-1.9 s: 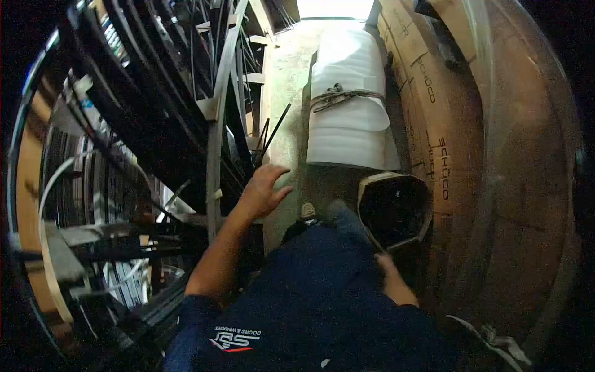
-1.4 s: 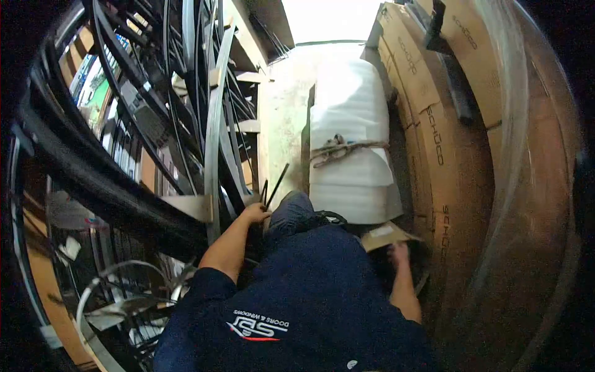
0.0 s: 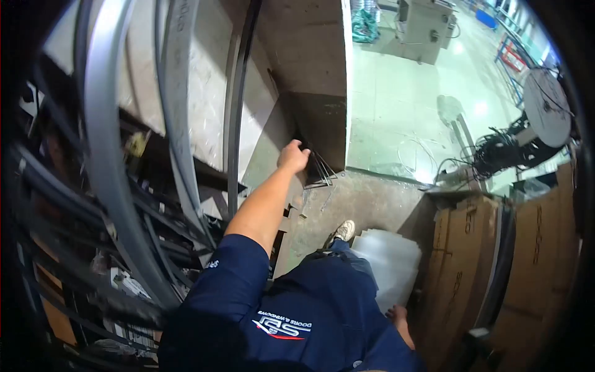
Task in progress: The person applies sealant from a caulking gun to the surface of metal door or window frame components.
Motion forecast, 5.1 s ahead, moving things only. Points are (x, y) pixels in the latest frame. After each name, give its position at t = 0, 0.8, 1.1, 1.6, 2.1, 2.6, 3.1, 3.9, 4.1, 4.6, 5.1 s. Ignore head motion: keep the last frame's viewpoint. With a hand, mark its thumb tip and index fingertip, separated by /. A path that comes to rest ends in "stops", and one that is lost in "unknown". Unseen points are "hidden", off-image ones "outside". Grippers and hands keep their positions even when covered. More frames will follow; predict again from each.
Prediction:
long thin metal rod: hidden hidden (330, 111) (408, 40) outside (475, 3) (479, 19) (483, 21) (481, 16) (476, 6) outside
left hand: (308, 151)/(300, 144) (283, 100)/(279, 103) (336, 111)/(337, 111) (408, 37)/(404, 40) outside outside outside outside outside outside outside
right hand: (395, 302)/(394, 303) (427, 210)/(429, 210) (445, 191)/(448, 197) (449, 87)/(449, 89) (473, 83)/(473, 86) (490, 93)/(490, 96) (493, 24)/(494, 23) (495, 25)/(497, 26) (497, 22)/(497, 22) (494, 19)/(496, 21) (487, 9)/(488, 10)

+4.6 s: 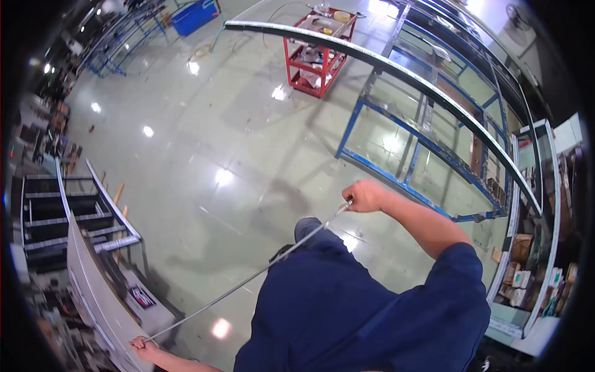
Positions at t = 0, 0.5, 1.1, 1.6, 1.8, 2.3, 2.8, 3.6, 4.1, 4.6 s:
long thin metal rod: (251, 277) (152, 167) (125, 90) (134, 59) (139, 56) (139, 57) (118, 63) (103, 72) (93, 74) (90, 70)
left hand: (130, 343)/(131, 343) (79, 242)/(78, 238) (82, 140)/(83, 140) (131, 104)/(130, 109) (147, 112)/(147, 120) (101, 84)/(100, 87) (110, 96)/(110, 100) (83, 85)/(82, 87) (91, 97)/(91, 99) (73, 85)/(73, 86)
right hand: (344, 209)/(356, 201) (221, 101)/(227, 103) (169, 50)/(172, 52) (158, 48)/(159, 51) (154, 50)/(154, 52) (149, 53)/(150, 55) (126, 56)/(128, 57) (108, 65)/(110, 65) (97, 70)/(98, 70) (92, 68)/(93, 68)

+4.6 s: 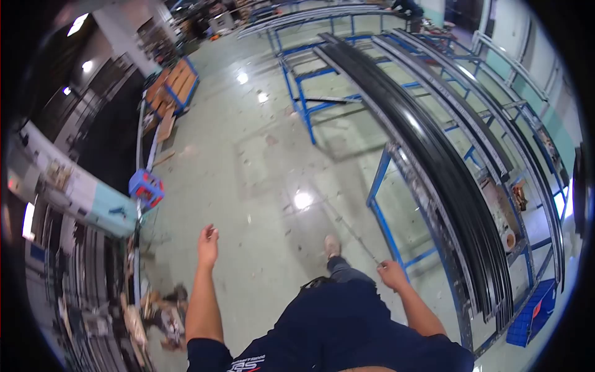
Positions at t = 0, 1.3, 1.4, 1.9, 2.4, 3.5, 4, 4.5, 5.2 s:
long thin metal rod: (351, 231) (243, 63) (242, 57) (260, 45) (293, 33) (357, 26) (386, 26) (398, 23) (408, 20)
left hand: (215, 231)/(212, 226) (217, 103)/(216, 105) (222, 114)/(224, 117) (220, 90)/(220, 94) (250, 36)/(250, 36) (352, 11)/(353, 13) (353, 18)/(353, 20) (385, 6)/(385, 6) (387, 6)/(387, 6)
right hand: (378, 268)/(381, 265) (256, 69)/(259, 71) (254, 62)/(256, 65) (260, 50)/(260, 51) (286, 38)/(286, 39) (346, 27)/(345, 28) (385, 25)/(385, 26) (399, 21)/(400, 23) (417, 17)/(418, 18)

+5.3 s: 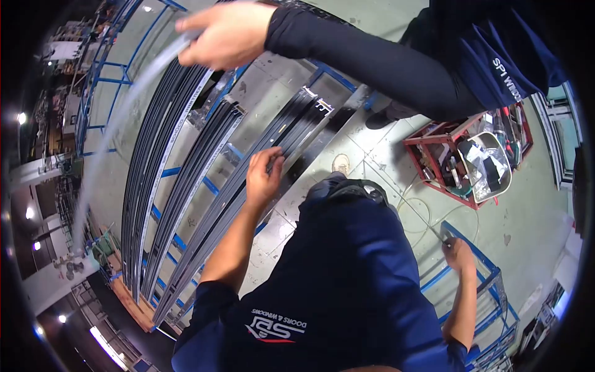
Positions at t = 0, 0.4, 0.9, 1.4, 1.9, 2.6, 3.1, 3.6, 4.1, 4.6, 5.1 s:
long thin metal rod: (407, 205) (404, 197) (418, 192) (420, 186) (418, 184) (405, 182) hidden hidden hidden hidden hidden
left hand: (282, 159)/(278, 150) (288, 140)/(285, 132) (335, 181)/(332, 173) (306, 200)/(301, 198) (281, 164)/(265, 155) (256, 147)/(250, 149) stops
right hand: (445, 246)/(446, 245) (440, 240)/(441, 240) (458, 225)/(459, 225) (461, 216)/(460, 216) (455, 217)/(456, 220) (445, 222)/(446, 222) (438, 212)/(440, 214) (438, 208)/(441, 210) stops

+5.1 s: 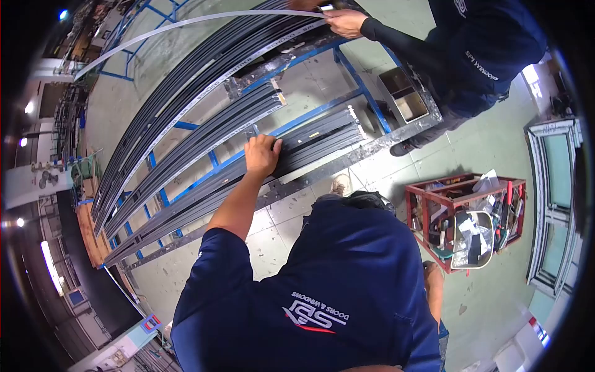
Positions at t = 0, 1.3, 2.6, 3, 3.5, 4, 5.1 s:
long thin metal rod: hidden (305, 253) (177, 248) (184, 238) (186, 239) (192, 240) (193, 239)
left hand: (279, 142)/(274, 140) (259, 259)/(260, 261) (159, 251)/(160, 247) (163, 249)/(160, 242) (168, 242)/(155, 242) (172, 239)/(156, 237) (177, 246)/(177, 251)
right hand: (423, 266)/(423, 267) (400, 248)/(400, 247) (201, 243)/(199, 238) (207, 236)/(204, 232) (203, 237)/(203, 235) (211, 240)/(208, 235) (357, 269)/(363, 269)

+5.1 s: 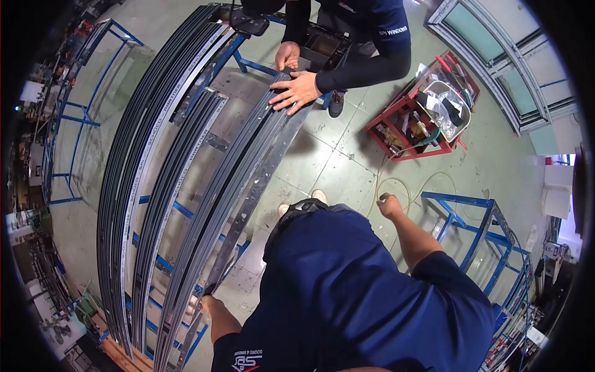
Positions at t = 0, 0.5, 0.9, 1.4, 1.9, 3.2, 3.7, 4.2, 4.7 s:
long thin metal rod: (214, 286) (214, 291) (203, 317) (190, 340) (180, 327) (210, 332) (209, 326) (207, 323) (212, 321)
left hand: (203, 302)/(206, 309) (211, 301)/(209, 303) (205, 316)/(205, 317) (192, 336)/(186, 340) (180, 321)/(176, 326) (215, 335)/(214, 337) (205, 323)/(209, 323) (196, 324)/(198, 316) (200, 323)/(202, 316)
right hand: (378, 202)/(382, 199) (346, 183)/(350, 180) (359, 192)/(361, 192) (368, 130)/(369, 131) (367, 132)/(365, 128) (353, 124)/(352, 119) (355, 123)/(355, 118) (350, 123)/(349, 118) (356, 121)/(355, 117)

